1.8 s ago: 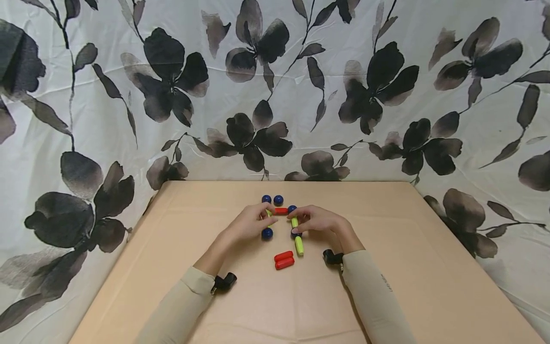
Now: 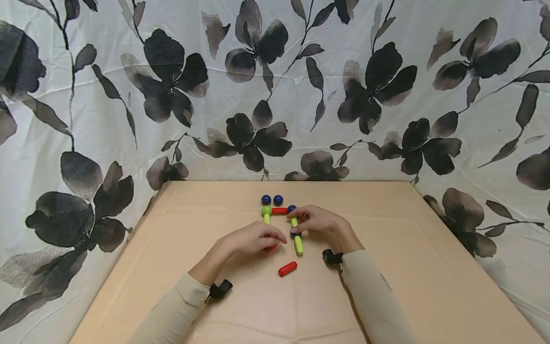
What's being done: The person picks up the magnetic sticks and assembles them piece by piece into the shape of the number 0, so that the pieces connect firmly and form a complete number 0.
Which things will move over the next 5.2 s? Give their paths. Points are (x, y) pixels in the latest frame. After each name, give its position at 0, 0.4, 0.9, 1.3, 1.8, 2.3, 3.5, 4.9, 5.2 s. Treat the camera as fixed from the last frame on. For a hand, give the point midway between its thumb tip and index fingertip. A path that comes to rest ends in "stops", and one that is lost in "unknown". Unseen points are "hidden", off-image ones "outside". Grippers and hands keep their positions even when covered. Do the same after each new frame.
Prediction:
blue magnetic ball: (278, 200) (278, 200) (278, 200) (278, 200) (278, 200) (278, 200) (278, 200) (288, 190) (294, 197)
left hand: (281, 245) (273, 252) (271, 254) (272, 247) (268, 219) stops
right hand: (287, 226) (288, 226) (288, 227) (287, 227) (287, 227) (287, 225) (277, 196) (283, 190) (288, 198)

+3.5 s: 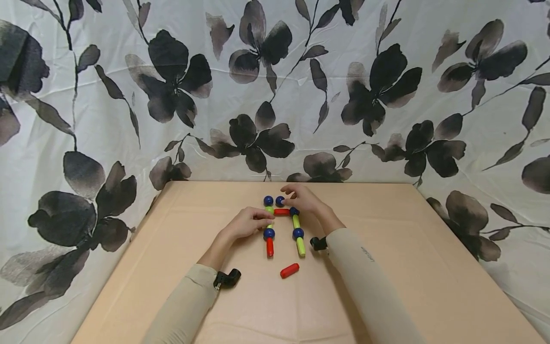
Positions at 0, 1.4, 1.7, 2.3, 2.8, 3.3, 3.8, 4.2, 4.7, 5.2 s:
blue magnetic ball: (280, 201) (290, 192) (297, 199) (304, 225) (307, 249) (307, 263) (304, 260) stops
right hand: (280, 197) (285, 191) (291, 199) (300, 230) (299, 249) (297, 263) (296, 261) (294, 261) (289, 223) (286, 210)

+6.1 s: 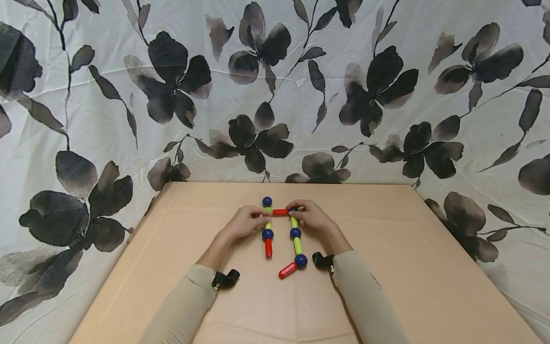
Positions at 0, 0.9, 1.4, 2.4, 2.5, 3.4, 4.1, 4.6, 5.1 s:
blue magnetic ball: (267, 202) (267, 200) (285, 206) (284, 203) (285, 203) (283, 204) (269, 194) (262, 211) (270, 260)
left hand: (268, 219) (267, 200) (270, 205) (282, 196) (282, 197) (281, 203) (266, 192) (263, 215) (273, 264)

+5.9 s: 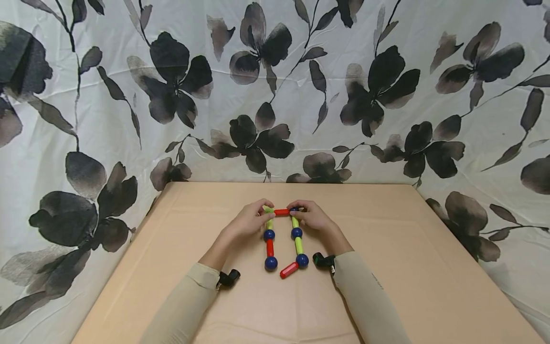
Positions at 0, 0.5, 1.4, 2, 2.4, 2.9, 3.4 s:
left hand: (272, 213) (269, 209) (269, 209) (269, 210) (269, 209) (269, 227) (272, 234)
right hand: (287, 211) (287, 211) (287, 272) (283, 268) (278, 256) (290, 232) (289, 233)

